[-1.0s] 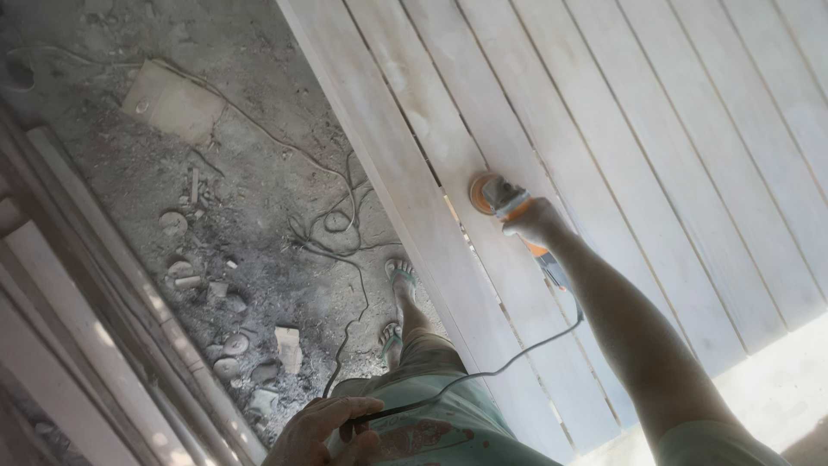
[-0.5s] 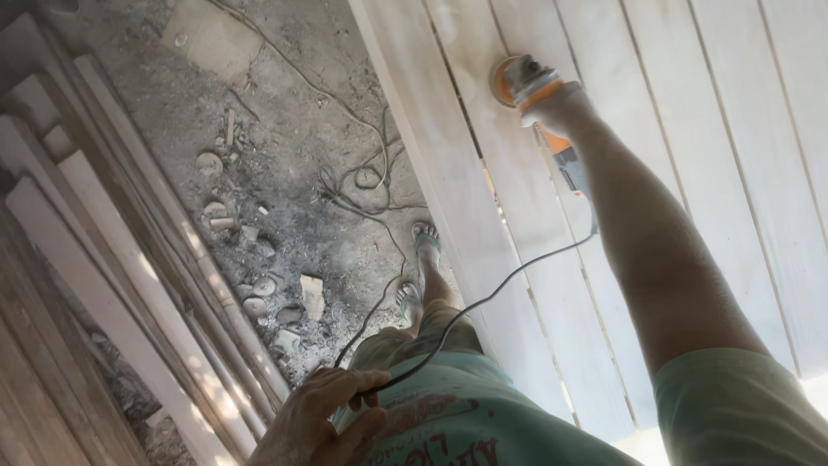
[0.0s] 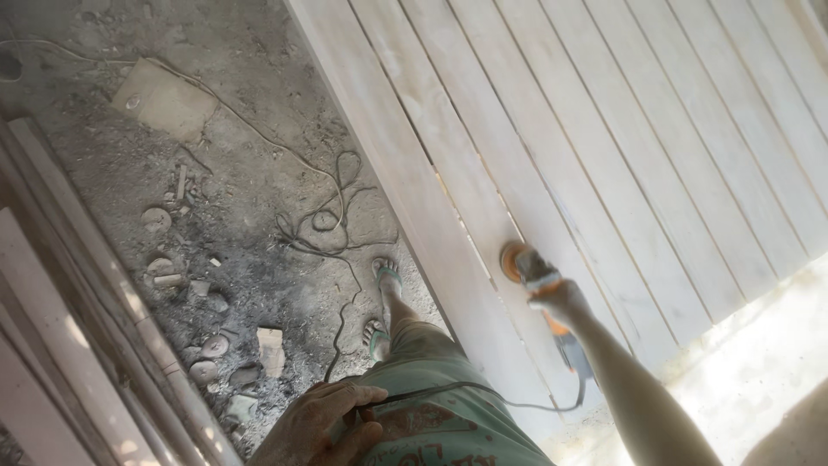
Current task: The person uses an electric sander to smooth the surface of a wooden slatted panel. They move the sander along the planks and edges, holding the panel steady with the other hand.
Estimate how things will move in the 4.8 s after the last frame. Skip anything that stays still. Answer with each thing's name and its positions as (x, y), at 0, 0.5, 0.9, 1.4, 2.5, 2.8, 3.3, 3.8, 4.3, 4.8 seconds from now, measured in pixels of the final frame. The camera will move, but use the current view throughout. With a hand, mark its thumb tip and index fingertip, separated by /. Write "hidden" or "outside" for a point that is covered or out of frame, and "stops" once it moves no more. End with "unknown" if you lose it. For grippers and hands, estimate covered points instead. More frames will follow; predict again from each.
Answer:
orange and gray electric sander: (546, 295) (529, 282) (498, 190) (488, 174) (506, 231) (475, 175) (491, 136) (549, 291) (534, 248) (500, 145)
black power cord: (375, 405) (376, 404) (365, 370) (340, 370) (355, 374) (349, 351) (347, 346) (383, 363) (379, 359) (361, 348)
left hand: (381, 423)/(380, 391) (379, 429)/(380, 390) (370, 389)/(372, 361) (347, 382)/(351, 358) (360, 388)/(364, 356) (355, 360)/(358, 343) (354, 352)/(354, 336) (391, 371)/(389, 348) (389, 367)/(386, 349) (372, 350)/(368, 338)
right hand: (532, 304)/(541, 297) (520, 293)/(529, 284) (486, 200)/(493, 190) (476, 181)/(485, 175) (490, 239)/(498, 231) (460, 182)/(473, 174) (475, 141)/(482, 133) (536, 296)/(543, 290) (521, 254)/(531, 248) (486, 149)/(500, 144)

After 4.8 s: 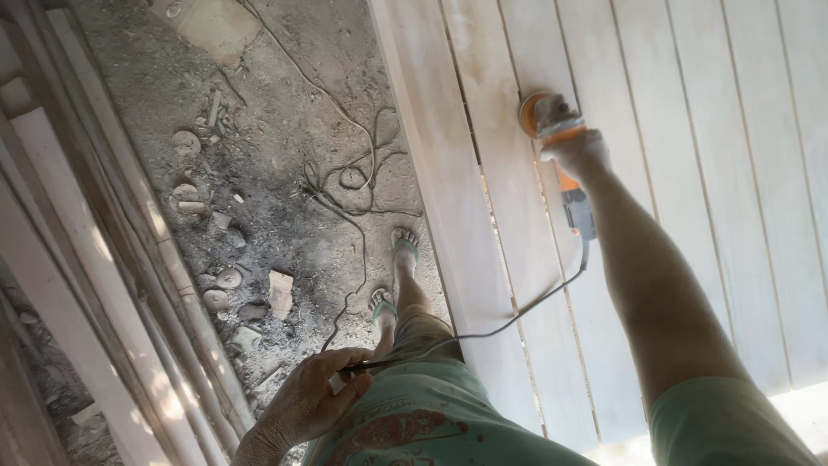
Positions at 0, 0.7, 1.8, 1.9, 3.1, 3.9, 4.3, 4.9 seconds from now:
orange and gray electric sander: (560, 153) (569, 342) (547, 157) (553, 196) (534, 147) (551, 261) (547, 227) (537, 44)
black power cord: (360, 366) (373, 390) (353, 363) (351, 366) (333, 346) (314, 307) (320, 256) (303, 180)
left hand: (370, 375)/(370, 353) (379, 402)/(381, 377) (362, 371)/(364, 348) (360, 376)/(362, 353) (339, 354)/(341, 336) (325, 308)/(330, 295) (324, 270)/(335, 254) (312, 178)/(313, 179)
right hand: (543, 155)/(561, 150) (552, 343)/(566, 333) (532, 167)/(546, 157) (535, 205)/(550, 195) (515, 153)/(528, 146) (533, 259)/(545, 252) (530, 233)/(545, 232) (519, 46)/(537, 44)

